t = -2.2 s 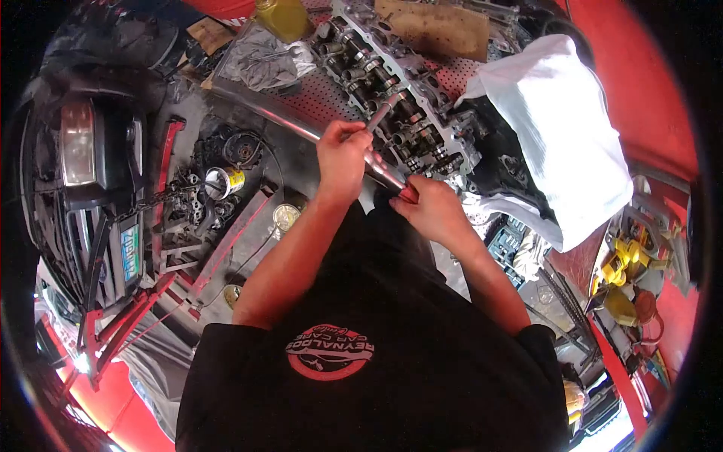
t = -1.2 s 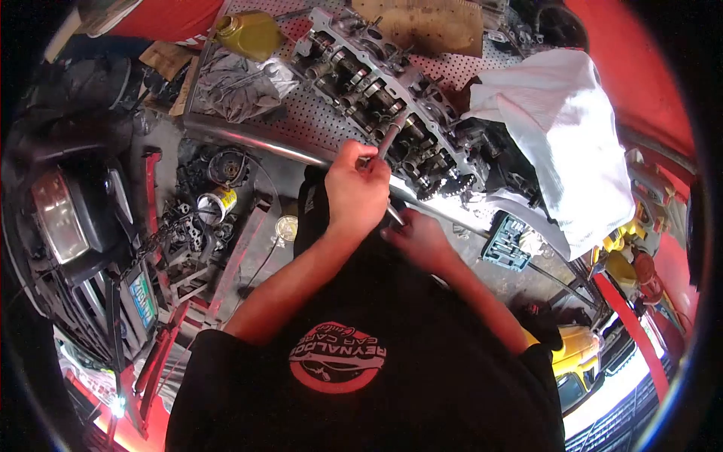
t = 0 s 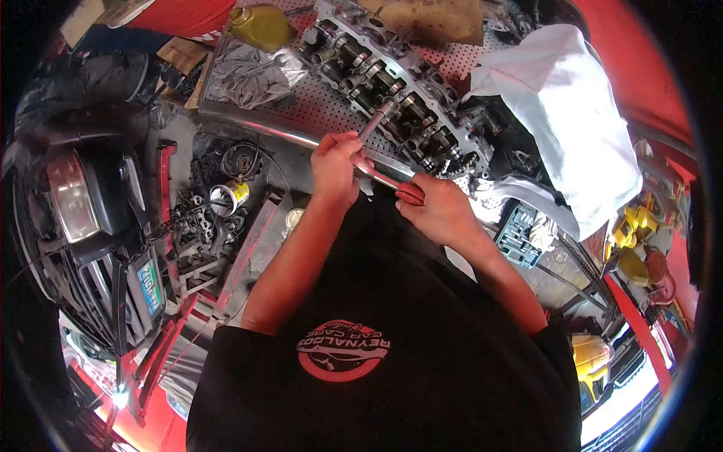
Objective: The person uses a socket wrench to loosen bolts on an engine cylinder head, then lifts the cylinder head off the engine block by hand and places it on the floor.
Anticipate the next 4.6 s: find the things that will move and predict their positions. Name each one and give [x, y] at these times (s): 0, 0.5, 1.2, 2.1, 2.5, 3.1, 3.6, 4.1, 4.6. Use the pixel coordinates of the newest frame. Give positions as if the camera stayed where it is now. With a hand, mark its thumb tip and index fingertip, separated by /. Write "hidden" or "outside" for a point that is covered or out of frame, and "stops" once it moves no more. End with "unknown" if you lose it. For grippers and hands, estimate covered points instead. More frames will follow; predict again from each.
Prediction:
socket wrench with red grip: [371, 172] [370, 176] [331, 130] [350, 127] [344, 137] [304, 105] [303, 110] [294, 105] [301, 106]
left hand: [359, 141]/[356, 136] [362, 141]/[359, 135] [326, 104]/[323, 99] [341, 100]/[336, 94] [334, 93]/[330, 88] [293, 64]/[291, 61] [293, 62]/[291, 58] [289, 76]/[287, 73] [291, 71]/[288, 67]
right hand: [401, 205]/[418, 197] [379, 212]/[393, 208] [355, 160]/[373, 160] [381, 151]/[399, 143] [361, 162]/[371, 168] [321, 136]/[342, 134] [312, 144]/[329, 145] [313, 136]/[331, 134] [311, 136]/[329, 137]

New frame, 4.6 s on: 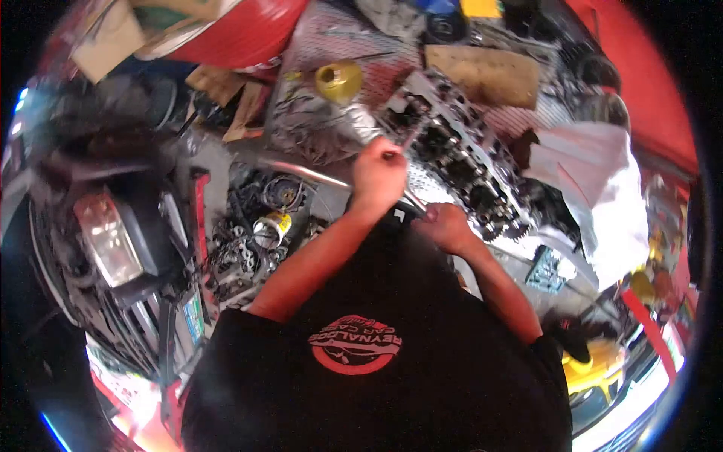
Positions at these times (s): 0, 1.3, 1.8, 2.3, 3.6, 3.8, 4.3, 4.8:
engine cylinder head: [454, 156] [474, 168] [468, 169] [451, 194] [448, 197] [446, 198] stops
left hand: [398, 158]/[396, 154] [386, 258]/[374, 251] [391, 288]/[382, 283] [466, 246]/[444, 229] [469, 227]/[462, 209] [469, 227]/[461, 210] [470, 228]/[462, 210] [466, 224]/[458, 205]
right hand: [417, 224]/[431, 224] [498, 118]/[498, 128] [487, 129]/[486, 133] [469, 150]/[482, 146] [471, 145]/[473, 147] [470, 147]/[471, 146] [469, 147]/[469, 151] [469, 149]/[467, 158]

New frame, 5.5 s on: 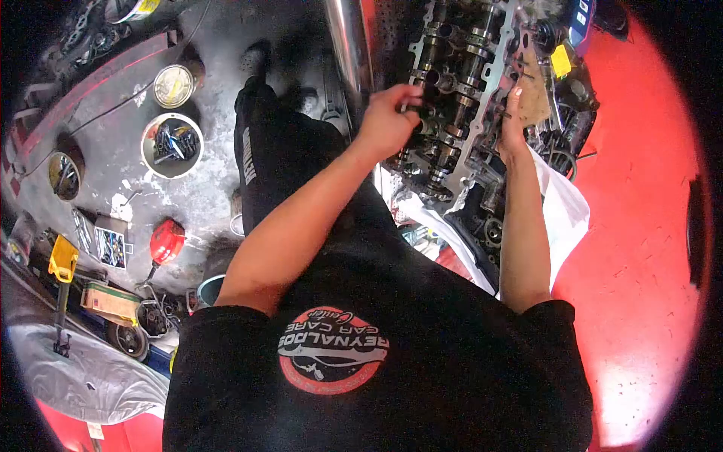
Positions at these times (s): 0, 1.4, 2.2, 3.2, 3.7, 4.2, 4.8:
engine cylinder head: [459, 90] [456, 110] [458, 106] [463, 105] [458, 110] [457, 111] [459, 104]
left hand: [412, 116]/[418, 89] [417, 162]/[438, 147] [409, 161]/[434, 150] [434, 145]/[405, 99] [438, 145]/[414, 95] [437, 143]/[413, 95] [430, 141]/[417, 98]
right hand: [520, 88]/[484, 94] [506, 112]/[493, 104] [509, 106]/[498, 103] [507, 110]/[496, 103] [505, 116]/[492, 114] [505, 118]/[490, 115] [505, 109]/[494, 100]

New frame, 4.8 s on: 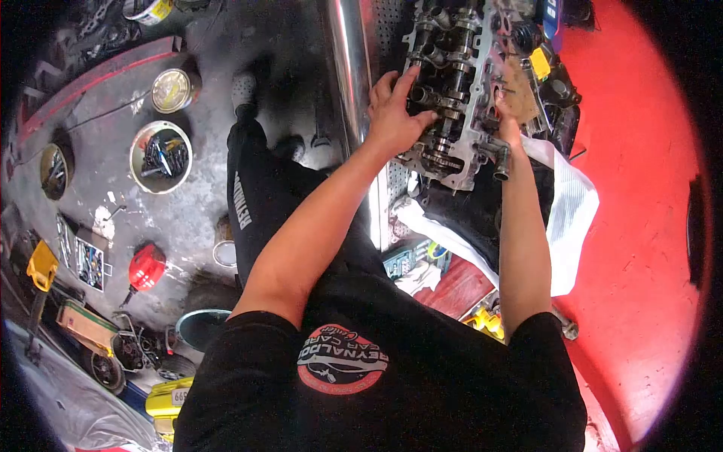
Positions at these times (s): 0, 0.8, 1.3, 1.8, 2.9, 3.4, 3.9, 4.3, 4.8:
engine cylinder head: [454, 88] [457, 56] [450, 49] [455, 97] stops
left hand: [431, 115]/[414, 70] [438, 104]/[431, 70] [440, 98]/[440, 61] [177, 272]/[175, 272] [140, 274]/[141, 261] [155, 302]/[156, 287] [147, 277]/[147, 262] [173, 319]/[180, 308] [202, 388]/[206, 376]
right hand: [497, 94]/[485, 91] [498, 104]/[478, 109] [498, 105]/[483, 104] [522, 81]/[500, 78] [317, 242]/[335, 225] [311, 263]/[320, 259] [313, 216]/[318, 215] [269, 149]/[280, 158] [220, 239]/[223, 225]

